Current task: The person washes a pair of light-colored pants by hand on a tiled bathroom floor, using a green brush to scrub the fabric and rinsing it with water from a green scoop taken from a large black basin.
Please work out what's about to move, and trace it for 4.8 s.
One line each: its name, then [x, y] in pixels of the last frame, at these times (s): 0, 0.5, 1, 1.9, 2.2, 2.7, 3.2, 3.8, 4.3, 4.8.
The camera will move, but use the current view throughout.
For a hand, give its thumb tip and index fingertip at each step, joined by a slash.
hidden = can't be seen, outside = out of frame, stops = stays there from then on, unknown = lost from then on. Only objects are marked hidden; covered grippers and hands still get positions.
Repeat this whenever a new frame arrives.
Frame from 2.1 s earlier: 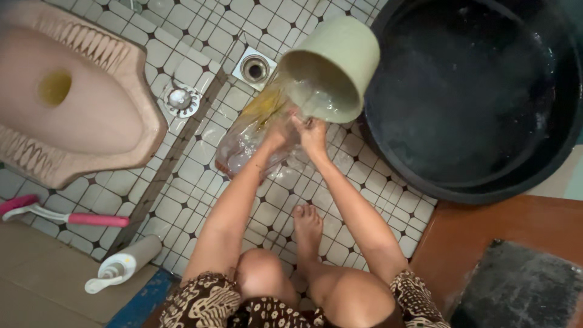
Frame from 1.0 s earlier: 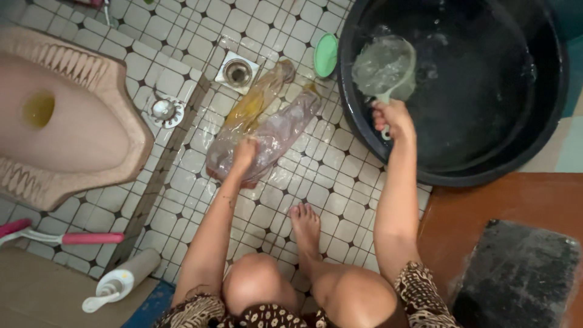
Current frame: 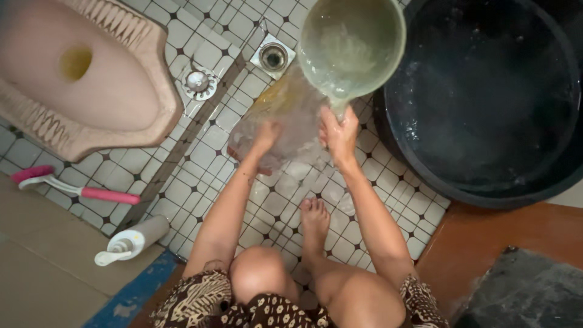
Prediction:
pale green water scoop: [352, 46] [324, 42] [315, 42] [454, 86] [447, 84] [431, 50] [337, 59] [337, 59] [432, 55] [467, 109]
light mauve pants: [273, 132] [279, 129] [280, 133] [286, 120] [286, 119] [283, 124] [281, 142] [290, 147] [295, 132] [296, 133]
left hand: [282, 123]/[283, 120] [261, 112]/[264, 111] [269, 107]/[271, 113] [282, 119]/[283, 119] [284, 122]/[287, 122] [287, 166]/[285, 156] [295, 155]/[293, 156] [283, 135]/[278, 136] [280, 131]/[284, 133] [282, 123]/[286, 131]
right hand: [324, 110]/[326, 104] [314, 103]/[322, 94] [317, 111]/[327, 99] [419, 121]/[421, 123] [430, 116]/[427, 121] [384, 112]/[387, 115] [315, 119]/[317, 119] [328, 120]/[337, 118] [370, 107]/[370, 105] [346, 101]/[343, 93]

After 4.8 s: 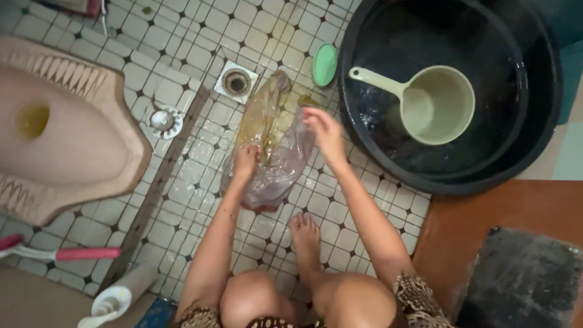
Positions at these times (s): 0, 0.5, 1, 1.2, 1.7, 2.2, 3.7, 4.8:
green oval scrub brush: [324, 65] [324, 65] [311, 74] [247, 132] [237, 167] [244, 141] [258, 111] [236, 160]
left hand: [254, 146]/[260, 153] [239, 159]/[241, 165] [242, 202]/[241, 199] [242, 206]/[241, 194] [243, 210]/[239, 193] [242, 214]/[238, 195] [242, 216]/[239, 196] [242, 210]/[239, 194]
right hand: [310, 117]/[306, 110] [311, 93]/[320, 82] [300, 86]/[317, 65] [258, 156]/[244, 136] [247, 173]/[225, 165] [250, 157]/[231, 146] [255, 131]/[261, 121] [242, 171]/[234, 151]

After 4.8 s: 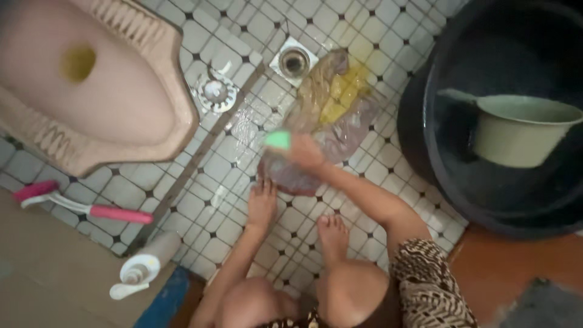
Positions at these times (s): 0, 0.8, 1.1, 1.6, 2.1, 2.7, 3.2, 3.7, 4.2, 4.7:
light mauve pants: [312, 133] [311, 130] [308, 131] [311, 136] [316, 131] [296, 146] [299, 151] [296, 158] [299, 157] [301, 157]
green oval scrub brush: [279, 140] [282, 121] [336, 84] [331, 114] [358, 114] [329, 137] [356, 121] [319, 100] [315, 103] [326, 96]
left hand: [272, 192]/[272, 175] [271, 192]/[271, 175] [271, 192]/[271, 174] [274, 190]/[272, 174] [286, 189]/[281, 177] [275, 208]/[279, 204] [278, 213]/[279, 211] [269, 211]/[265, 204] [269, 216]/[264, 202] [274, 216]/[266, 201]
right hand: [281, 152]/[278, 130] [287, 132]/[302, 114] [321, 110]/[327, 93] [325, 132]/[325, 116] [357, 125]/[371, 99] [332, 150]/[332, 138] [354, 141]/[354, 127] [320, 118]/[319, 105] [317, 118]/[316, 97] [325, 116]/[327, 106]

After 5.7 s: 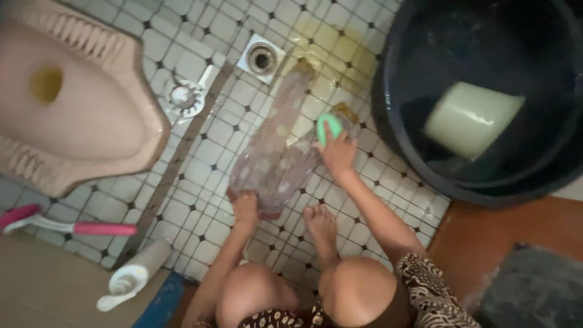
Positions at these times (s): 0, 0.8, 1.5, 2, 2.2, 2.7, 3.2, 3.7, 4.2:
pale green water scoop: [474, 118] [456, 98] [442, 80] [463, 89] [447, 89] [363, 94] [323, 91] [488, 48] [432, 69]
light mauve pants: [281, 153] [287, 150] [295, 149] [277, 150] [271, 149] [269, 152] [274, 166] [276, 154] [276, 155]
left hand: [262, 210]/[254, 198] [308, 159]/[298, 152] [306, 162]/[301, 153] [319, 168]/[314, 164] [317, 171]/[313, 168] [289, 168]/[286, 164] [274, 157]/[270, 158] [268, 151]/[266, 152] [274, 152]/[272, 152]
right hand: [313, 145]/[327, 121] [445, 146]/[444, 130] [425, 118]/[424, 118] [428, 140]/[428, 154] [400, 148]/[400, 161] [343, 150]/[342, 159] [325, 153]/[342, 160] [427, 109]/[450, 98] [423, 112]/[422, 116]

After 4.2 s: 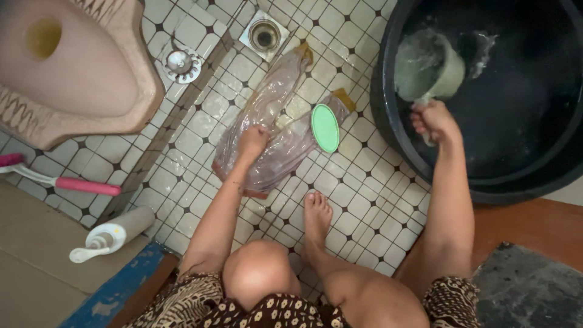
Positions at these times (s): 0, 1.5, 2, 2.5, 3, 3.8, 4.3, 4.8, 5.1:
pale green water scoop: [430, 67] [301, 53] [494, 87] [469, 76] stops
green oval scrub brush: [324, 128] [324, 128] [324, 128] [329, 118] [252, 127] [237, 132] [240, 137] [241, 144] [292, 71]
left hand: [268, 133]/[266, 134] [242, 129]/[238, 122] [236, 132]/[229, 125] [235, 144]/[228, 135] [253, 188]/[219, 158] [252, 187]/[219, 154] stops
right hand: [417, 105]/[416, 109] [317, 120]/[332, 111] [459, 86]/[448, 76] [318, 137]/[329, 111] [257, 142]/[238, 132] [242, 149]/[238, 131] [257, 134]/[251, 122] [246, 160]/[232, 146] [285, 89]/[283, 66]

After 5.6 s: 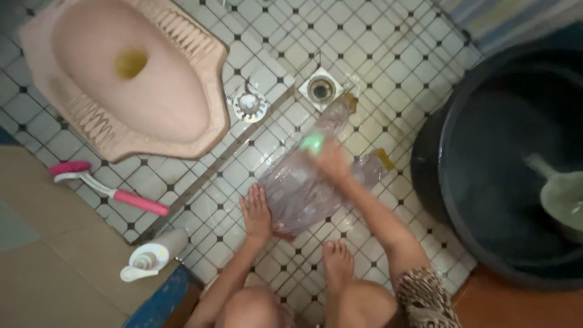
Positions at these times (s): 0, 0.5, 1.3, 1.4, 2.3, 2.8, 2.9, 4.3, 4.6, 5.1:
light mauve pants: [310, 180] [309, 178] [310, 178] [310, 180] [305, 176] [305, 177] [304, 177] [363, 171] [386, 154] [424, 162]
green oval scrub brush: [313, 144] [299, 157] [279, 159] [291, 154] [359, 161] [363, 164] [334, 177] [463, 248] stops
left hand: [281, 225]/[259, 187] [279, 225]/[256, 188] [278, 225]/[258, 187] [278, 226]/[258, 186] [276, 219]/[251, 186] [271, 216]/[253, 187] [271, 217]/[253, 187] [363, 174]/[356, 156] [347, 103]/[341, 92] [336, 64]/[357, 75]
right hand: [317, 159]/[309, 147] [297, 170]/[294, 158] [282, 161]/[294, 144] [286, 161]/[290, 148] [340, 173]/[349, 161] [344, 174]/[350, 163] [322, 193]/[322, 181] [381, 202]/[381, 189] [447, 178]/[441, 157] [506, 197]/[513, 189]

